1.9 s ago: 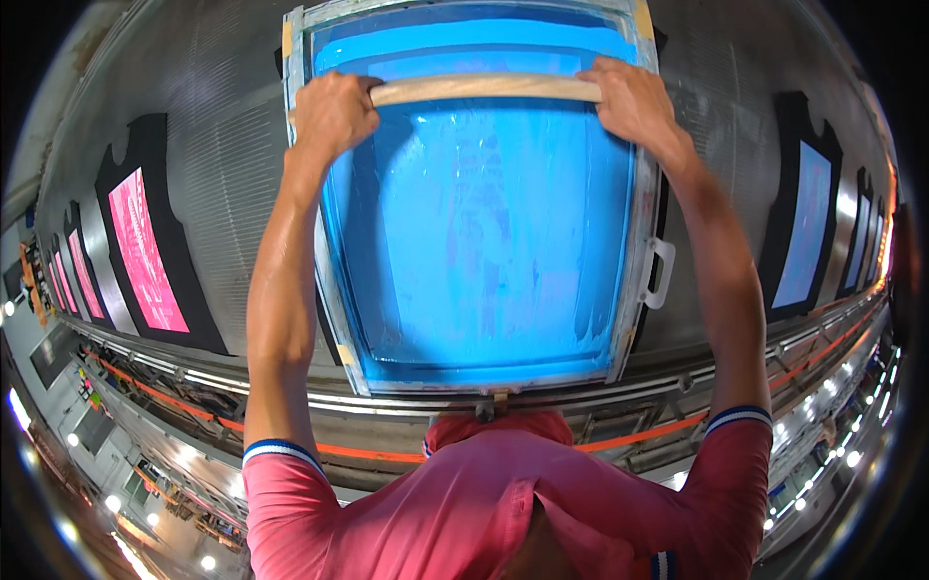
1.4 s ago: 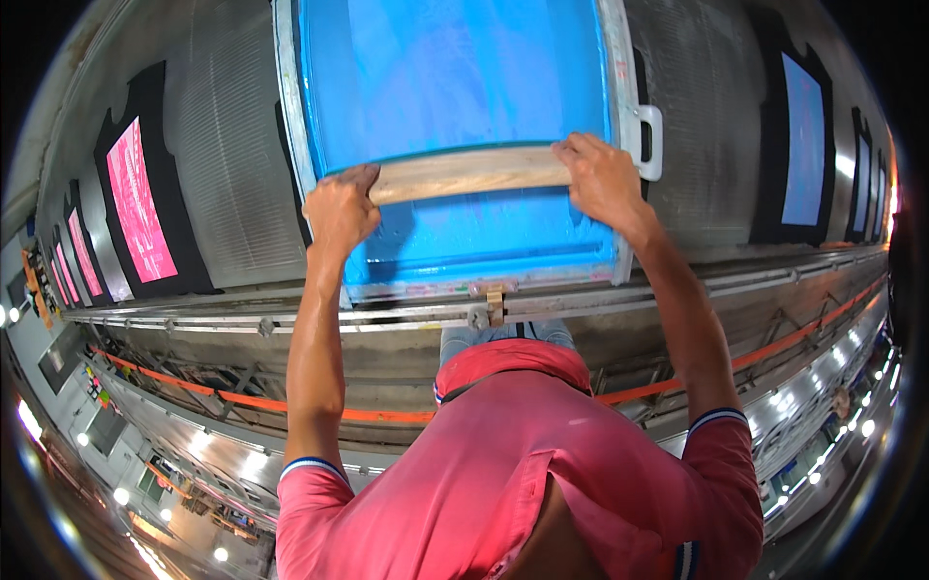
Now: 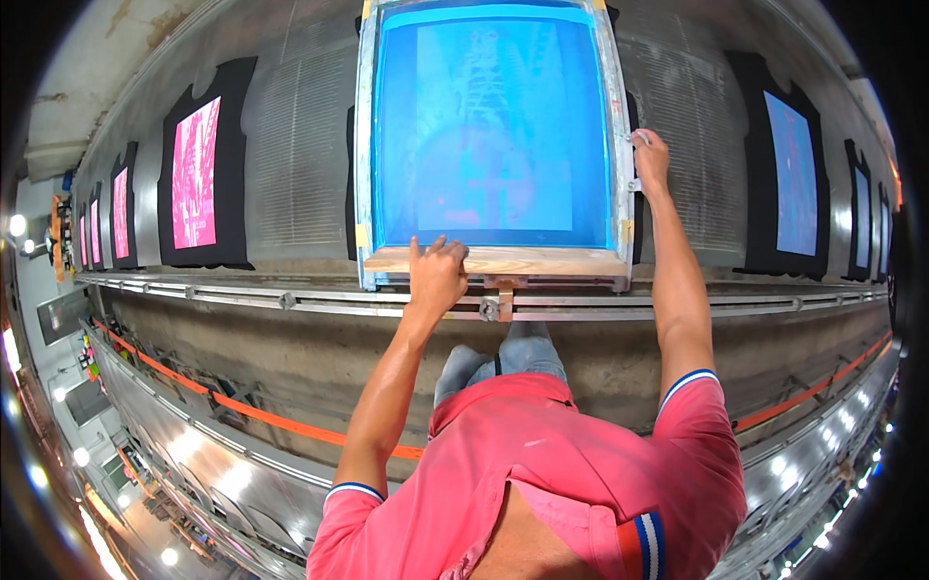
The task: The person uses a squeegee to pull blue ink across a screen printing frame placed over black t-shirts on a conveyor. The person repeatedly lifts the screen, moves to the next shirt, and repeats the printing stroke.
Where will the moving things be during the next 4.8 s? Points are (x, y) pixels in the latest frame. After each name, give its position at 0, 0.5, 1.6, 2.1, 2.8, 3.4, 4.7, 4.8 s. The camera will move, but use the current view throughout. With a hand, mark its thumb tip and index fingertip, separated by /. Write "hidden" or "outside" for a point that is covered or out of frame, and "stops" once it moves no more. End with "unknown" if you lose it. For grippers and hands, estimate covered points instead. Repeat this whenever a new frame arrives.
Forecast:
wooden-handled squeegee: (495, 261) (482, 273) (231, 265) (220, 260) (215, 257) (228, 245) (209, 118) (208, 131)
metal screen printing frame with blue mesh: (491, 130) (494, 123) (232, 157) (223, 167) (220, 174) (225, 165) (221, 175) (221, 175)
left hand: (456, 264)/(462, 253) (446, 280)/(451, 259) (209, 271)/(209, 258) (198, 264)/(204, 256) (197, 261)/(204, 252) (205, 250)/(210, 245) (185, 135)/(193, 125) (184, 149)/(192, 139)
right hand: (633, 135)/(635, 132) (656, 122)/(658, 123) (280, 151)/(291, 148) (271, 153)/(284, 147) (268, 156)/(276, 153) (265, 156)/(272, 154) (235, 99)/(236, 98) (234, 116)/(234, 115)

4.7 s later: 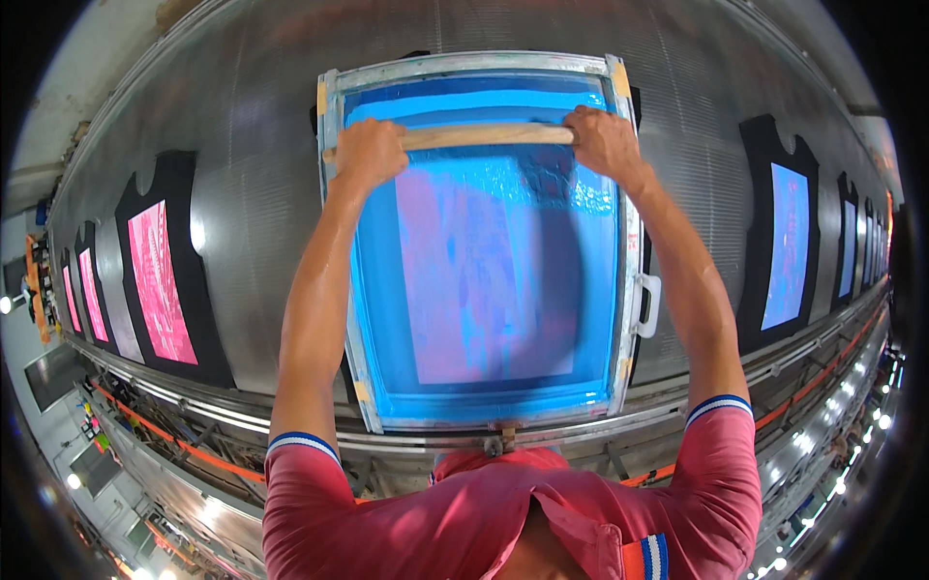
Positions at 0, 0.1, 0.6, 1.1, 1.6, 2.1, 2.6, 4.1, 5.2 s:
wooden-handled squeegee: (483, 136) (487, 164) (493, 347) (496, 387) (487, 168) (482, 109) (486, 261) (487, 390) (302, 391)
metal screen printing frame with blue mesh: (483, 244) (483, 244) (483, 244) (483, 244) (483, 244) (483, 244) (483, 244) (482, 240) (290, 259)
left hand: (389, 152)/(403, 134) (390, 182)/(405, 163) (408, 357)/(417, 337) (413, 394)/(424, 376) (393, 182)/(403, 169) (386, 124)/(401, 112) (390, 272)/(404, 249) (452, 404)/(457, 383) (270, 397)/(273, 381)
right hand: (581, 134)/(573, 129) (583, 165)/(575, 160) (579, 341)/(574, 335) (573, 384)/(567, 379) (582, 166)/(577, 163) (577, 112)/(567, 104) (579, 266)/(574, 255) (629, 242)/(634, 231) (396, 279)/(410, 262)

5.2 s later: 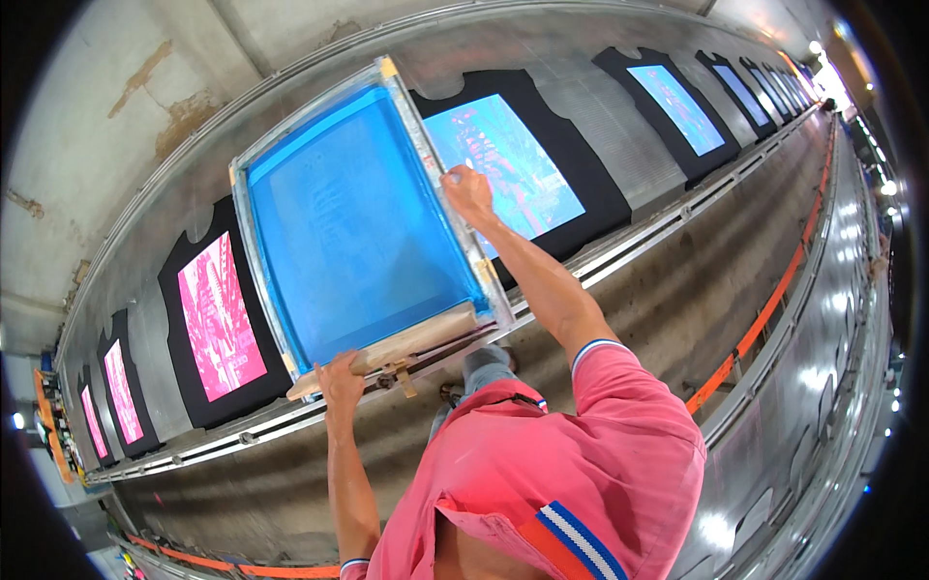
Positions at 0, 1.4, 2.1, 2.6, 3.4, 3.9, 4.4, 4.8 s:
wooden-handled squeegee: (386, 351) (297, 397) (295, 400) (297, 385) (249, 263) (245, 239) (264, 324) (290, 391)
metal screen printing frame with blue mesh: (357, 229) (280, 293) (271, 307) (284, 300) (282, 312) stops
left hand: (354, 370)/(355, 351) (274, 410)/(278, 394) (274, 414)/(274, 402) (280, 388)/(282, 386) (238, 267)/(242, 261) (213, 265)/(219, 256) (232, 347)/(236, 335) (257, 405)/(259, 394)
right hand: (447, 176)/(450, 174) (341, 266)/(343, 261) (325, 275)/(325, 272) (349, 258)/(351, 255) (287, 242)/(289, 237) (279, 215)/(277, 214) (303, 301)/(299, 300) (328, 373)/(324, 371)

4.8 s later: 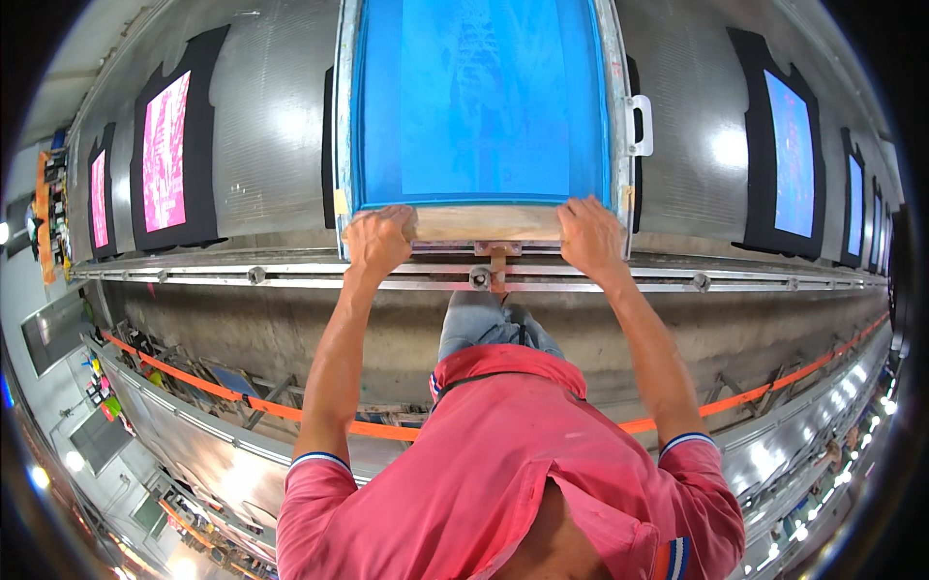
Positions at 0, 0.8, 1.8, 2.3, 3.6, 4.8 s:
wooden-handled squeegee: (485, 223) (479, 4) (476, 79) (483, 240) (479, 227) (232, 233)
metal screen printing frame with blue mesh: (483, 91) (483, 91) (483, 91) (483, 91) (481, 85) (237, 114)
left hand: (397, 223)/(410, 207) (396, 11)/(403, 9) (382, 88)/(399, 73) (394, 240)/(404, 223) (445, 235)/(451, 213) (209, 241)/(210, 230)
right hand: (569, 224)/(566, 218) (561, 7)/(555, 5) (566, 84)/(561, 77) (564, 240)/(560, 225) (638, 89)/(638, 93) (303, 83)/(308, 87)

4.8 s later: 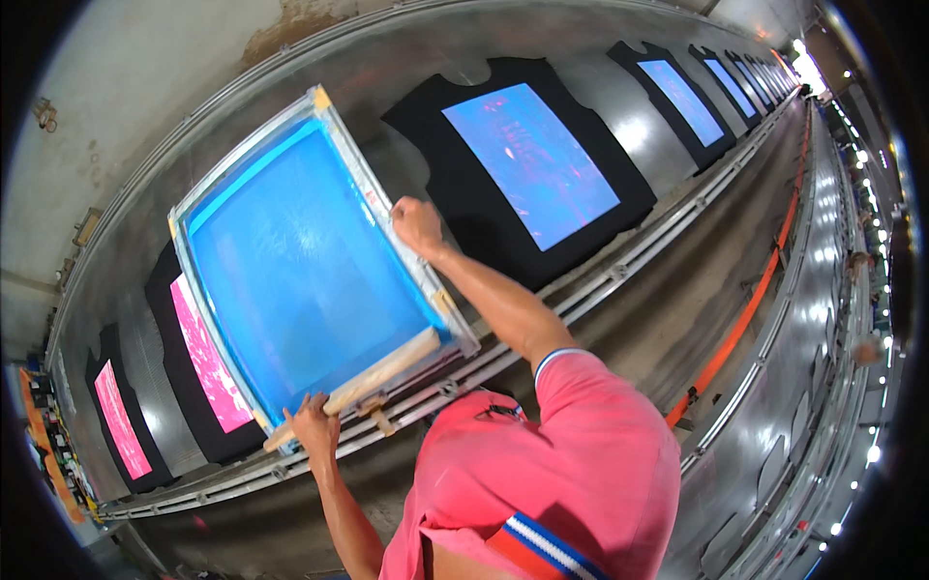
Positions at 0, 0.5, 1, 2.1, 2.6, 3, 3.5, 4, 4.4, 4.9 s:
wooden-handled squeegee: (356, 389) (300, 427) (283, 427) (244, 342) (203, 240) (218, 306) (268, 421) (263, 409) (210, 275) (200, 246)
metal screen printing frame with blue mesh: (308, 268) (259, 309) (248, 322) stops
left hand: (331, 409)/(326, 397) (282, 440)/(277, 431) (261, 441)/(264, 429) (227, 356)/(228, 354) (168, 274)/(173, 263) (183, 336)/(188, 322) (229, 442)/(231, 428) (221, 431)/(226, 417) (175, 310)/(180, 300) (163, 280)/(170, 269)
right hand: (397, 208)/(397, 213) (331, 267)/(336, 271) (315, 278)/(316, 278) (269, 324)/(272, 301) (247, 206)/(245, 206) (263, 271)/(258, 269) (318, 397)/(311, 393) (313, 384)/(309, 381) (252, 243)/(250, 240) (242, 214)/(240, 212)

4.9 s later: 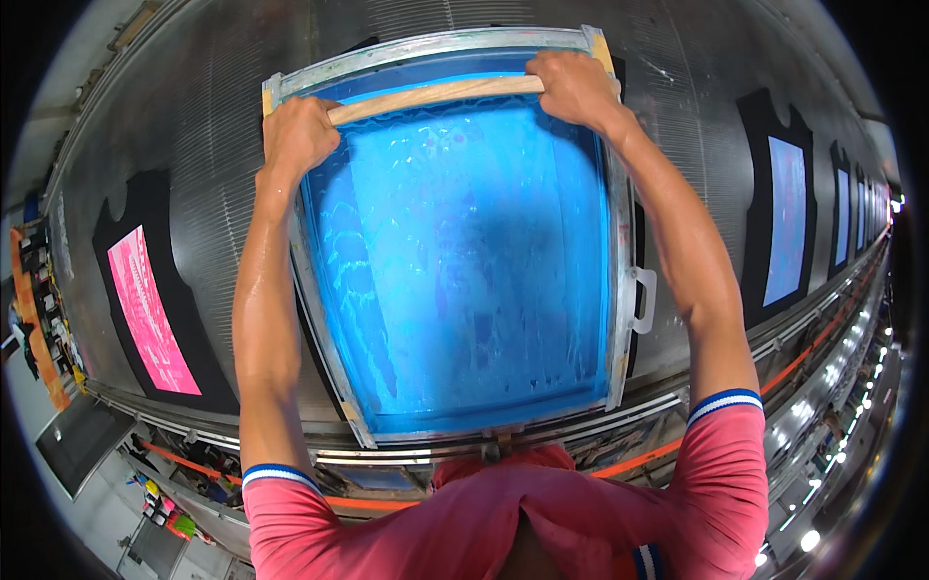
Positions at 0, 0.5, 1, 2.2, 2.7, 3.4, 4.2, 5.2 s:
wooden-handled squeegee: (437, 94) (455, 280) (478, 411) (482, 399) (447, 415) (242, 397) (200, 388) (201, 353)
metal screen printing frame with blue mesh: (463, 239) (463, 239) (463, 239) (463, 257) (425, 274) (200, 305) (159, 314) (169, 307)
left hand: (320, 128)/(336, 109) (347, 301)/(362, 275) (391, 425)/(400, 405) (445, 415)/(454, 390) (407, 429)/(414, 405) (217, 410)/(219, 392) (185, 394)/(187, 381) (180, 360)/(181, 348)
right hand: (551, 90)/(538, 80) (565, 271)/(556, 263) (557, 402)/(554, 394) (637, 232)/(630, 227) (634, 242)/(628, 239) (272, 278)/(286, 266) (218, 298)/(227, 288) (205, 297)/(216, 286)

